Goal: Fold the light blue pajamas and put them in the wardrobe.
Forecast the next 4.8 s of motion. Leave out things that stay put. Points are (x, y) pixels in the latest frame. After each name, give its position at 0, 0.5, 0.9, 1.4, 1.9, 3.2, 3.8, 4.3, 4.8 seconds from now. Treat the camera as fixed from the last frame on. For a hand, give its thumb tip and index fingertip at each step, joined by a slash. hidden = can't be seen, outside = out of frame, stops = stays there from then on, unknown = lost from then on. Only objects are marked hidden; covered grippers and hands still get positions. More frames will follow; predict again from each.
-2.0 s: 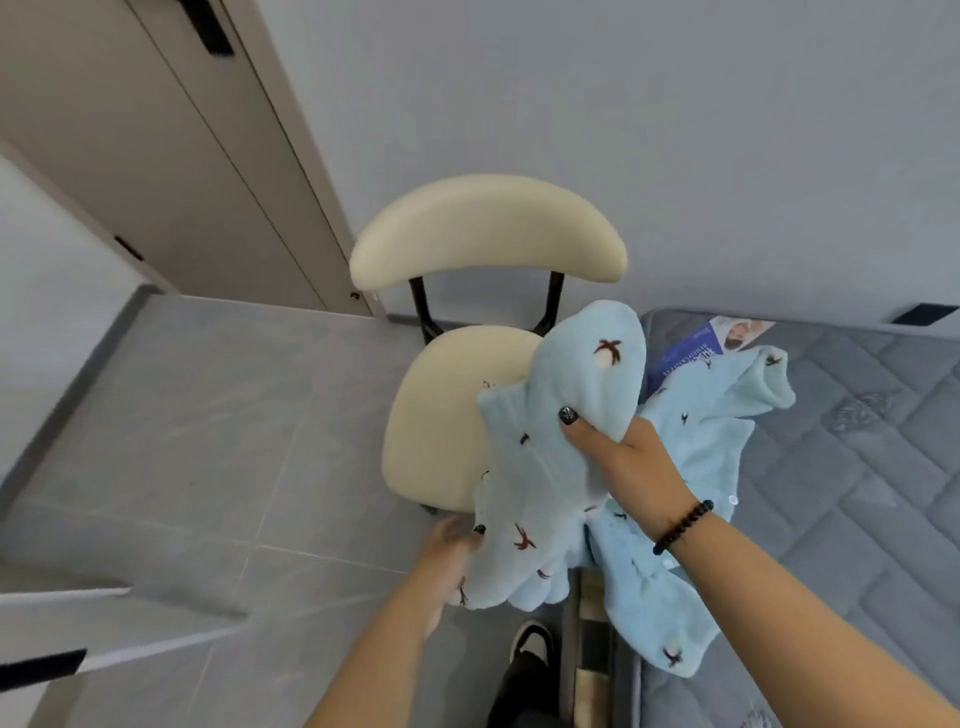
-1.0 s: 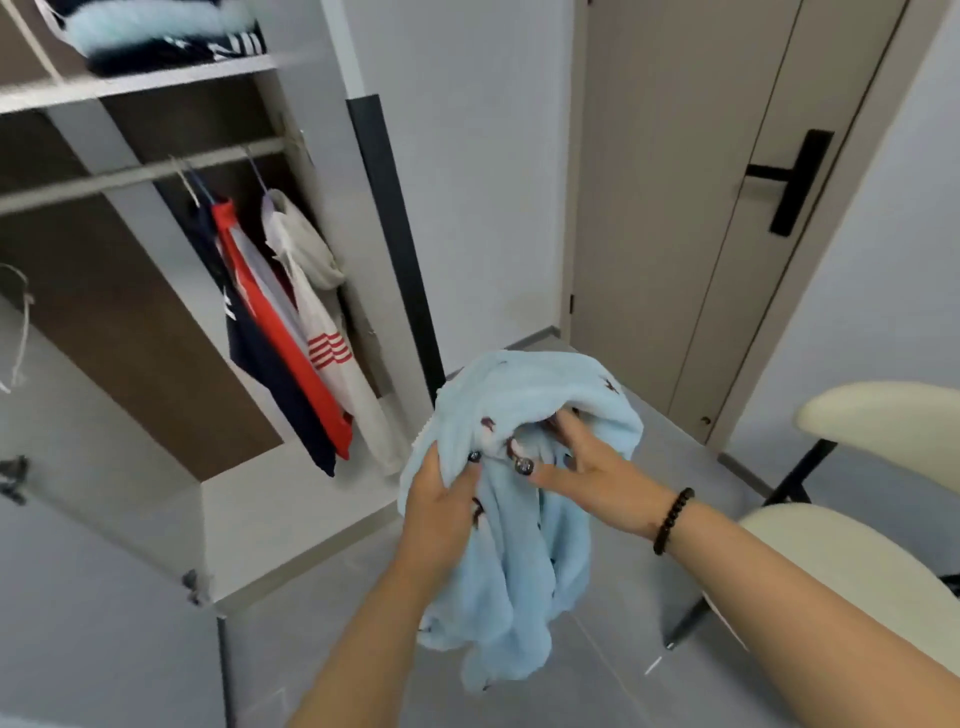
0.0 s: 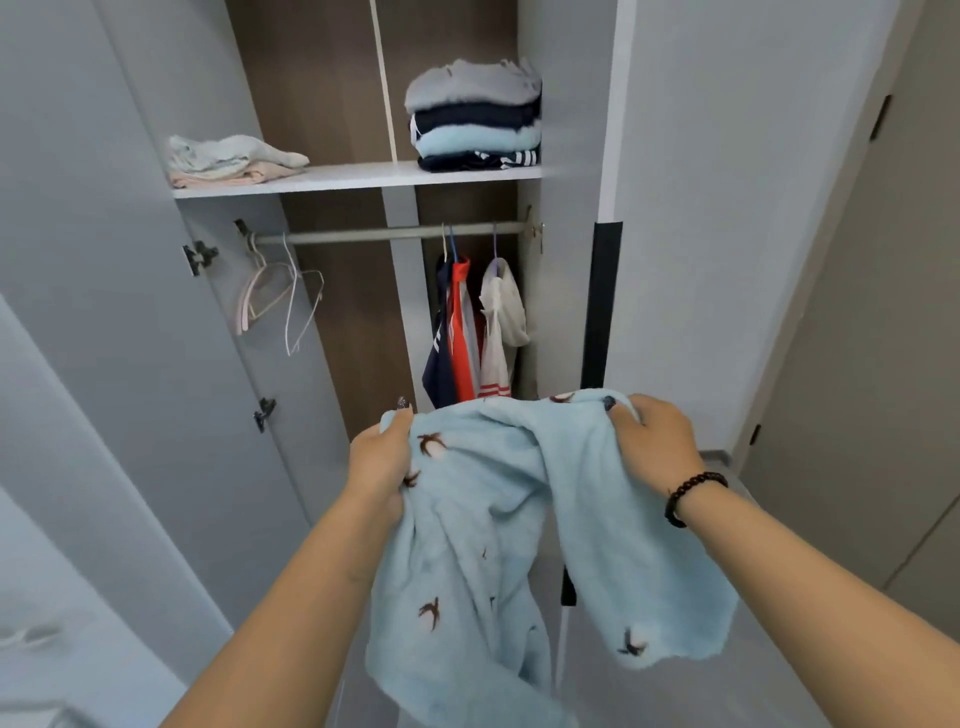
light blue fleece pajama top: (502, 533) (386, 520) (336, 500) (428, 532) (481, 542) (411, 532) (318, 490) (232, 515) outside
left hand: (412, 410)/(426, 431) (363, 375)/(374, 374) (301, 351)/(311, 337) (403, 443)/(415, 426) (498, 377)/(512, 384) (366, 375)/(379, 377) (171, 362)/(183, 362) (25, 460)/(8, 462) outside
right hand: (617, 400)/(617, 433) (368, 532)/(421, 419) (437, 456)/(417, 463) (426, 391)/(405, 388) (513, 424)/(535, 403) (440, 412)/(454, 399) (455, 414)/(453, 393) (328, 418)/(341, 413) (214, 559)/(207, 535)

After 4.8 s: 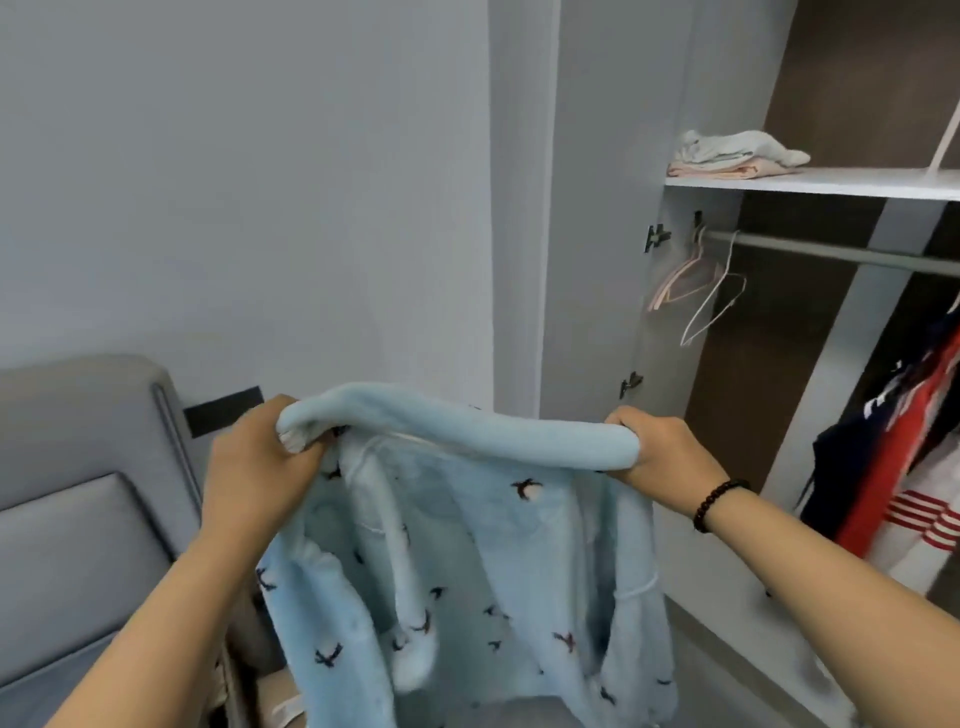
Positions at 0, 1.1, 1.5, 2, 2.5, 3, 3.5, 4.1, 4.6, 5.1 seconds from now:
light blue fleece pajama top: (473, 563) (248, 660) outside outside outside outside outside outside outside outside
left hand: (317, 425)/(308, 438) (81, 592)/(68, 615) outside unknown
right hand: (601, 468)/(606, 449) (331, 568)/(326, 575) (192, 727)/(181, 712) outside (23, 714)/(26, 712) outside outside outside outside outside

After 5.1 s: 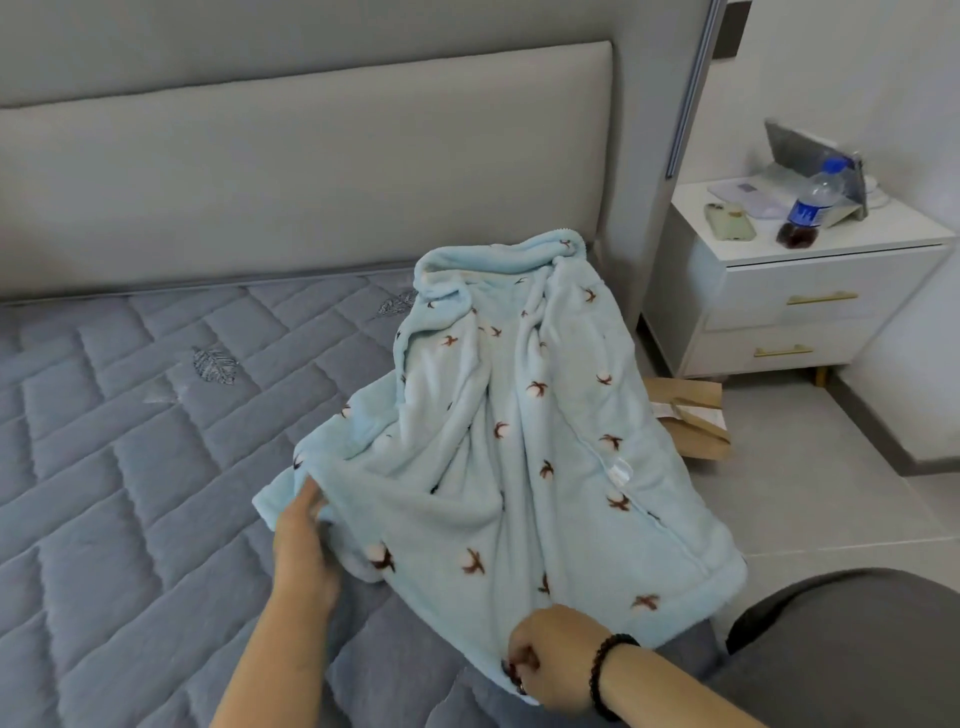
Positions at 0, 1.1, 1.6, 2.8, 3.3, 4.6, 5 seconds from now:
light blue fleece pajama top: (502, 458) (526, 465) (507, 493) (497, 434) (461, 384) (465, 413) (481, 440)
left hand: (324, 474)/(345, 471) (460, 636)/(481, 570) (244, 663)/(242, 632) (379, 423)/(372, 407) (303, 332)/(314, 334) (371, 415)/(360, 413) (361, 429)/(331, 421)
right hand: (519, 661)/(518, 689) (668, 455)/(633, 458) (545, 646)/(547, 627) (507, 446)/(507, 440) (452, 329)/(461, 341) (452, 319)/(475, 319) (461, 506)/(480, 481)

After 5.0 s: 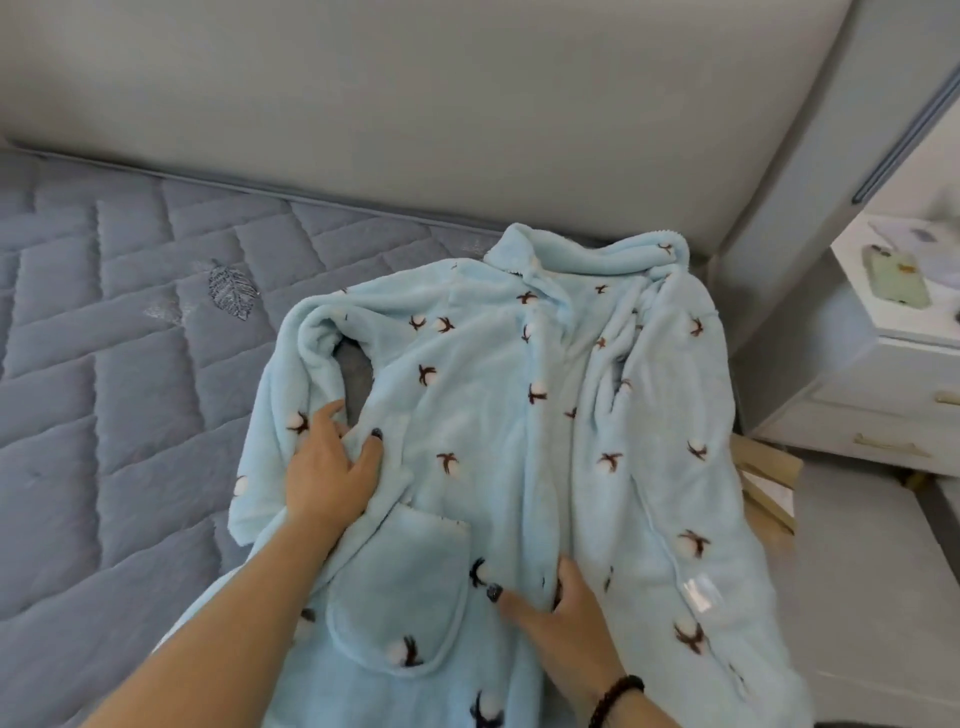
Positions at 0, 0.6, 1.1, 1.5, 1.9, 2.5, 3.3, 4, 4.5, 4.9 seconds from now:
light blue fleece pajama top: (525, 495) (509, 551) (501, 623) (513, 612) (507, 616) (512, 575) (570, 525) (589, 587) outside (543, 628)
left hand: (379, 432)/(345, 408) (222, 645)/(203, 672) outside outside outside (669, 681)/(659, 592) (674, 676)/(660, 595) outside (645, 693)/(674, 708) (588, 725)/outside
right hand: (482, 589)/(512, 553) outside/(496, 727) outside outside outside outside (795, 699)/(768, 687) outside outside outside

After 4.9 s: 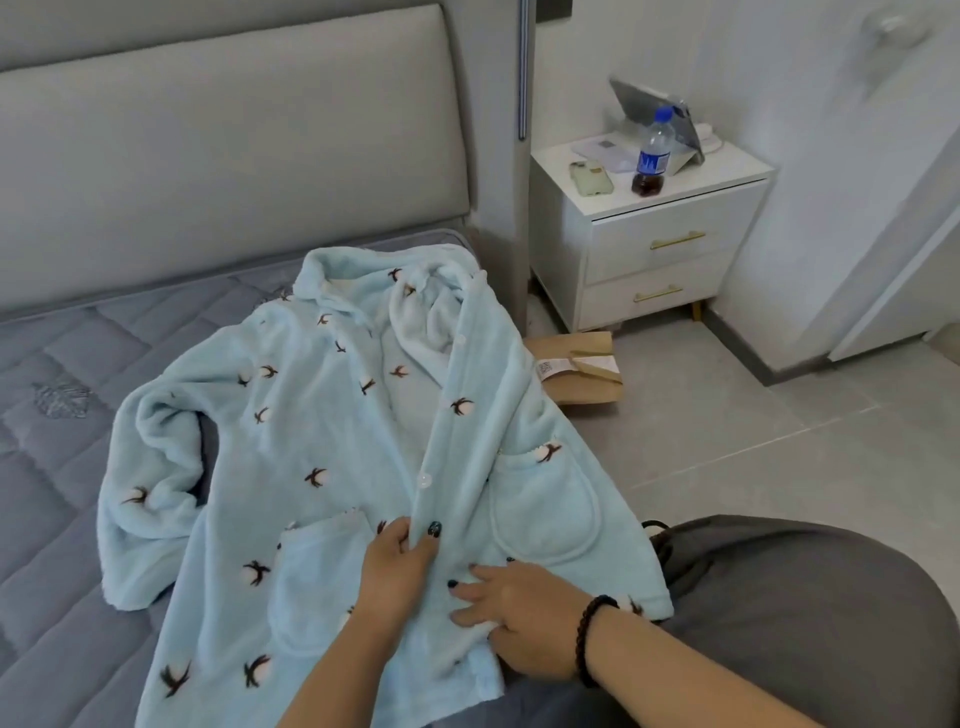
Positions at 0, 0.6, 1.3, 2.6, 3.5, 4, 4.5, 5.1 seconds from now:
light blue fleece pajama top: (382, 488) (384, 468) (392, 383) (381, 385) (422, 345) (441, 334) (422, 358) (370, 410)
left hand: (436, 530)/(429, 559) (422, 455)/(420, 465) (474, 288)/(463, 304) (441, 308)/(416, 286) (466, 332)/(436, 310) (582, 321)/(584, 279) (571, 340)/(564, 327) (416, 443)/(396, 461)
right hand: (489, 607)/(444, 591) (542, 447)/(515, 441) (504, 345)/(511, 337) (521, 348)/(513, 356) (672, 261)/(649, 257) (690, 253)/(651, 252) (698, 316)/(687, 325) (382, 409)/(366, 373)

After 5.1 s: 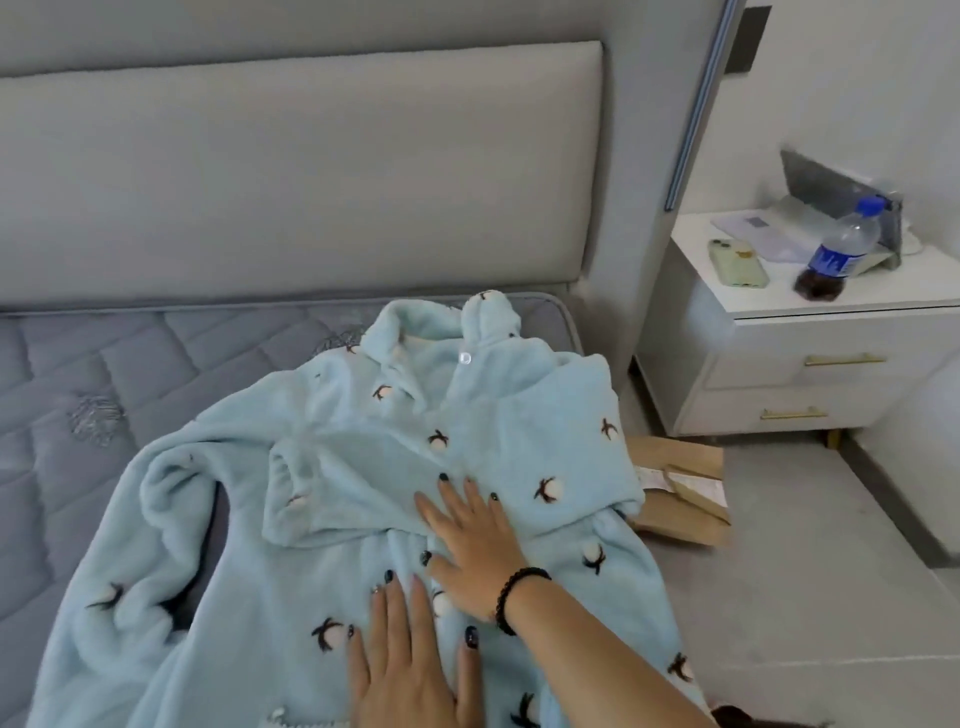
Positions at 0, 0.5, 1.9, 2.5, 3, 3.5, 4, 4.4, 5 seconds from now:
light blue fleece pajama top: (413, 540) (396, 569) (423, 526) (419, 518) (399, 503) (421, 527) (443, 510) (441, 492) (451, 494)
left hand: (464, 620)/(431, 613) (229, 611)/(229, 585) (63, 591)/(70, 559) outside/(13, 484) outside (279, 502)/(285, 516) (288, 503)/(271, 529) (347, 376)/(342, 373) (396, 361)/(389, 351)
right hand: (427, 543)/(418, 484) (354, 567)/(378, 496) (333, 588)/(377, 529) (332, 585)/(379, 524) (354, 539)/(367, 497) (510, 429)/(508, 454) (569, 449)/(580, 407) (508, 383)/(521, 340) (497, 346)/(459, 338)

